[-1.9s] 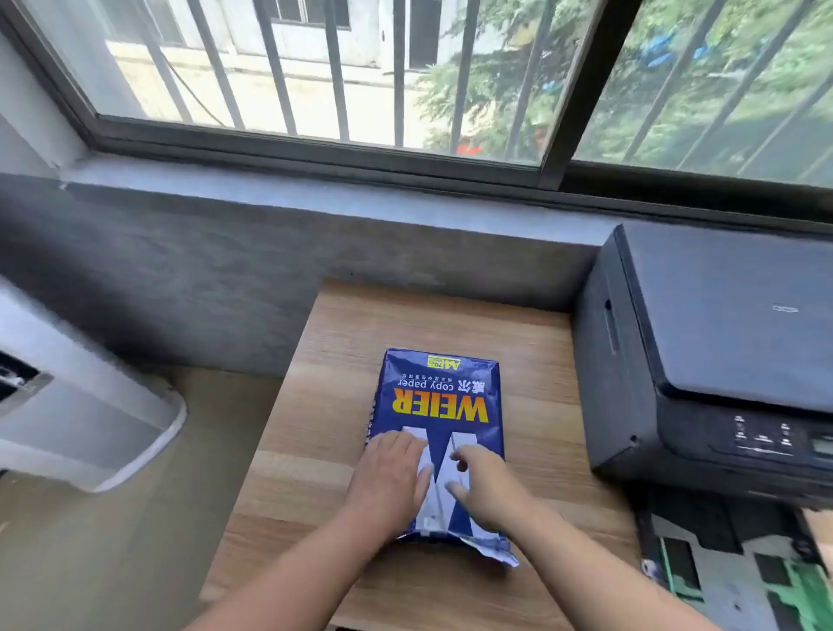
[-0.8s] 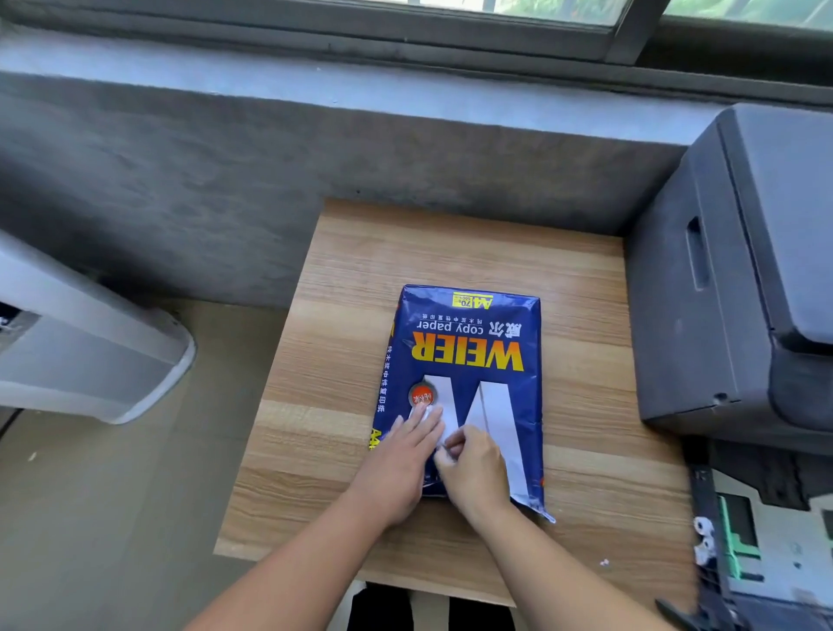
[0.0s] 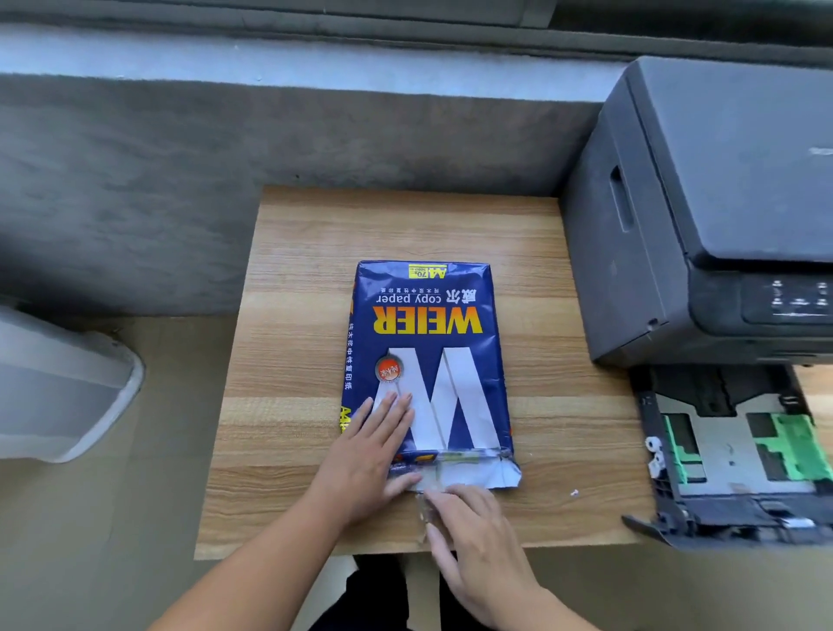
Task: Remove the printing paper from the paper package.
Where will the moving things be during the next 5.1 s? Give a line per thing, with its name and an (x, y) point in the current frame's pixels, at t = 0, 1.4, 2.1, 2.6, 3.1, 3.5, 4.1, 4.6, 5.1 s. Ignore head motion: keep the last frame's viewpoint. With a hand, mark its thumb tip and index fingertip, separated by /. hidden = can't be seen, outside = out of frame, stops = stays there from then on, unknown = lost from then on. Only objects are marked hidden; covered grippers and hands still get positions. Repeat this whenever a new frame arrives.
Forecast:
blue WEIER copy paper package: (426, 368) (425, 365) (422, 362) (441, 375) (432, 363) (426, 351) (418, 348) (415, 347) (415, 342)
white printing paper: hidden hidden (447, 465) (444, 519) (448, 505) (453, 484) (430, 525) (436, 548) (580, 542)
left hand: (419, 468)/(406, 408) (407, 464)/(381, 403) (406, 448)/(377, 396) (419, 460)/(389, 404) (415, 442)/(381, 396) (436, 446)/(409, 384) (428, 432)/(400, 378) (420, 430)/(396, 380) (449, 430)/(439, 391)
right hand: (429, 530)/(428, 497) (467, 454)/(483, 446) (476, 481)/(491, 451) (496, 589)/(505, 551) (489, 522)/(505, 479) (508, 479)/(504, 436) (500, 508)/(502, 494) (501, 554)/(494, 517) (664, 592)/(664, 563)

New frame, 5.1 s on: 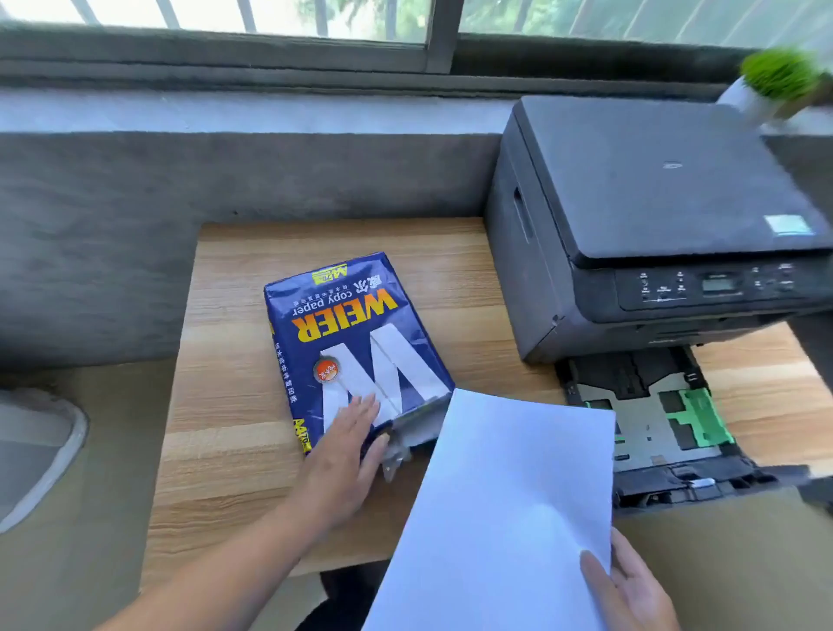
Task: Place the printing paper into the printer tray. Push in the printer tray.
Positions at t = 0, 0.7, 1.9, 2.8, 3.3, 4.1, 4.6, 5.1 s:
white printing paper: (505, 520) outside outside outside outside outside stops
black printer paper tray with green guides: (655, 432) (655, 432) (655, 432) (655, 432) (655, 432) (670, 433) (701, 429) (657, 389)
left hand: (384, 435)/(376, 400) (662, 478)/(639, 432) (644, 429)/(611, 400) (656, 448)/(632, 423) (646, 452)/(615, 424) (621, 439)/(599, 418) (668, 453)/(653, 429) (661, 503)/(640, 443)
right hand: (575, 553)/(574, 526) (788, 488)/(772, 450) (718, 405)/(704, 376) (695, 355)/(698, 350) (692, 445)/(670, 412) (720, 416)/(721, 418) (756, 437)/(756, 432) (712, 497)/(706, 431)

